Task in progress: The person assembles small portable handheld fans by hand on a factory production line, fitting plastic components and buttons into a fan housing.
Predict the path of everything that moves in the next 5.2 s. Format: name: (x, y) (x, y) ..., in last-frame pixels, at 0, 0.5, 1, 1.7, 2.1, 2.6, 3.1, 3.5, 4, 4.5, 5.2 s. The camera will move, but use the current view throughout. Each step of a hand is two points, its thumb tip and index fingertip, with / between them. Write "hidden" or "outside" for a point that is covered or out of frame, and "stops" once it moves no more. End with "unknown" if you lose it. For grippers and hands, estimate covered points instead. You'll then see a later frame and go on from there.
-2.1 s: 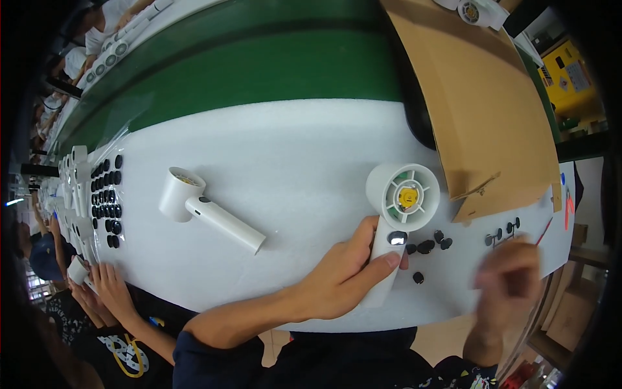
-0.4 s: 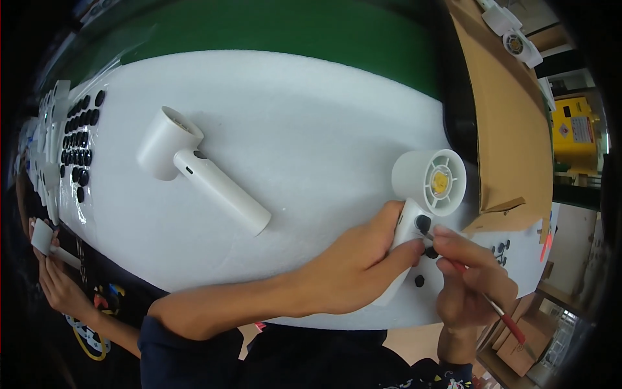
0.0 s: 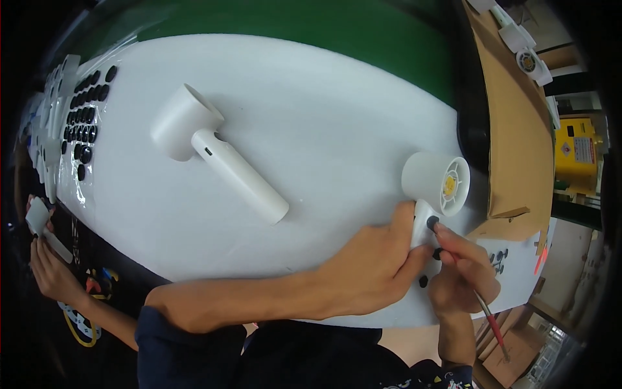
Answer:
white handheld fan housing: (430, 206) (414, 205) (389, 191) (126, 179) hidden hidden hidden (152, 212) (152, 212) (152, 212) hidden
white handheld fan housing: hidden outside outside outside outside (472, 5) (524, 113) (477, 255) (449, 262) (416, 256) (409, 230)
thin red-handled tool: (482, 305) (546, 305) (523, 294) (521, 272) (521, 272) (521, 272) (521, 272) (521, 272) (521, 272) (521, 272) (541, 294)
black oval button: hidden hidden hidden hidden hidden (436, 285) (430, 280) (452, 288) (452, 278) (414, 271) (413, 247)
left hand: (422, 247)/(410, 216) (414, 208)/(417, 220) (411, 207)/(411, 207) (139, 206)/(127, 182) (421, 23)/outside (478, 17)/outside (509, 102)/(517, 88) (464, 288)/(473, 249) (437, 301)/(445, 265) (419, 296)/(416, 249) (405, 268)/(404, 230)
right hand: (441, 252)/(465, 258) (539, 293)/(542, 288) (517, 285)/(517, 280) (462, 290)/(476, 283) (435, 282)/(445, 278) (433, 293)/(441, 290) (427, 289)/(433, 289) (445, 294)/(457, 294) (442, 290)/(463, 285) (503, 272)/(512, 275) (530, 292)/(532, 287)

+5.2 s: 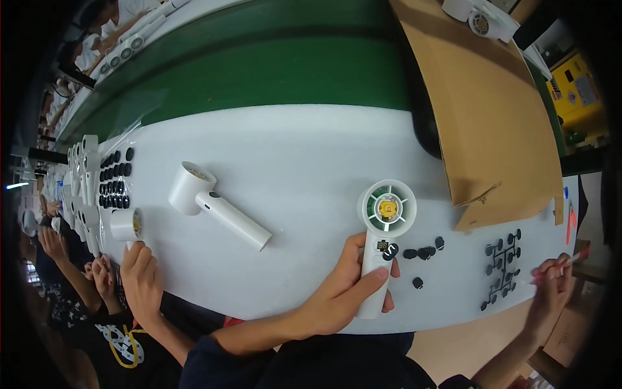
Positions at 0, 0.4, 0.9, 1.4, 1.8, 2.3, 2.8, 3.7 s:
thin red-handled tool: (564, 265) (405, 283) (426, 273) (438, 236) (487, 255) (446, 278) (432, 309) (555, 297)
black oval button: (391, 251) (391, 253) (391, 246) (389, 244) (390, 246) (390, 246) (393, 244) (379, 242)
left hand: (383, 271)/(383, 237) (385, 269)/(385, 240) (388, 268)/(389, 244) (389, 270)/(391, 244) (389, 272)/(391, 243) (389, 271)/(390, 243) (392, 272)/(386, 236) (377, 242)/(386, 243)
right hand: (551, 266)/(553, 259) (411, 262)/(397, 250) (395, 253)/(394, 244) (392, 254)/(399, 243) (487, 251)/(449, 249) (413, 272)/(424, 264) (405, 275)/(400, 271) (545, 277)/(545, 270)

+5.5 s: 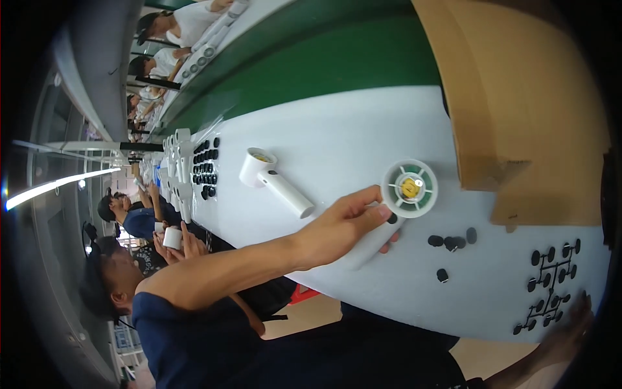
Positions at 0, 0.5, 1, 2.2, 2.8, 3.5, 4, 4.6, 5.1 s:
white handheld fan housing: (271, 180) (271, 180) (271, 180) (287, 213) (319, 231) (440, 174) (312, 286) (295, 282) (297, 284)
white handheld fan housing: (397, 207) (399, 206) (401, 202) (404, 187) (404, 186) (362, 182) (376, 217) (394, 226) (394, 227)
black oval button: (392, 218) (392, 212) (394, 208) (404, 196) (382, 196) (356, 196) (371, 224) (389, 236) (388, 238)
left hand: (390, 206)/(402, 215) (401, 218)/(402, 221) (402, 216)/(403, 220) (386, 236)/(402, 203) (385, 238)/(401, 202) (354, 201)/(358, 196) (365, 262)/(376, 223) (375, 265)/(387, 229) (371, 270)/(387, 236)

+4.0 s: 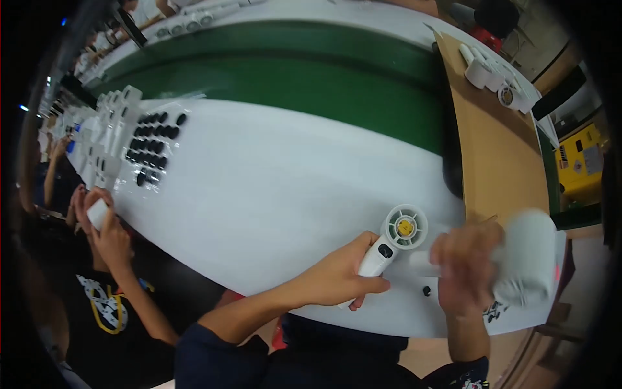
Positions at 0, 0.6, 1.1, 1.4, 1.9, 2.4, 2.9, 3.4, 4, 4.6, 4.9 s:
white handheld fan housing: (501, 261) (429, 285) (436, 285) (500, 267) (333, 177) hidden hidden hidden (239, 162) stops
white handheld fan housing: (391, 245) (401, 254) (402, 254) (400, 252) (246, 192) hidden hidden hidden hidden hidden hidden
white handheld fan housing: (476, 71) (476, 71) (476, 71) (476, 71) (476, 71) (476, 71) (489, 74) (496, 182) (428, 212) (422, 257) (429, 261)
black oval button: (385, 251) (395, 262) (395, 263) (392, 260) hidden hidden hidden hidden hidden hidden hidden
black oval button: hidden hidden hidden hidden hidden hidden hidden (436, 267) (451, 281) (424, 264) (434, 267)
left hand: (386, 282)/(381, 251) (382, 286)/(388, 256) (383, 290)/(387, 262) (397, 275)/(387, 263) (238, 195)/(253, 201) (259, 127)/(242, 89) (486, 85)/(488, 64) (492, 178)/(512, 165) (439, 248)/(440, 220) (418, 287)/(420, 262) (420, 291)/(421, 263)
right hand: (476, 261)/(470, 250) (425, 290)/(425, 295) (441, 288)/(437, 293) (507, 253)/(493, 261) (321, 191)/(330, 179) (504, 279)/(505, 270) (454, 310)/(463, 304) (439, 278)/(444, 272) (448, 287)/(455, 284) (425, 274)/(429, 264) (430, 271)/(440, 269)

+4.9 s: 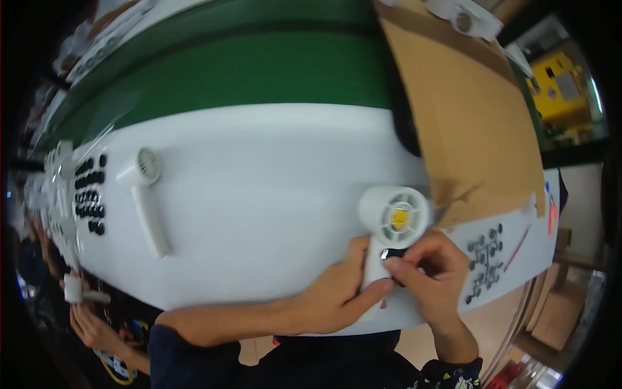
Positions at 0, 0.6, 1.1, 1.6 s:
white handheld fan housing: (389, 241) (371, 234) (371, 233) (377, 234)
thin red-handled tool: (518, 247) (520, 239) (515, 274) (467, 299)
black oval button: (393, 255) (371, 246) (373, 244) (381, 244)
right hand: (389, 260)/(401, 257) (515, 244)/(513, 255) (502, 268)/(508, 263) (420, 284)/(448, 279)

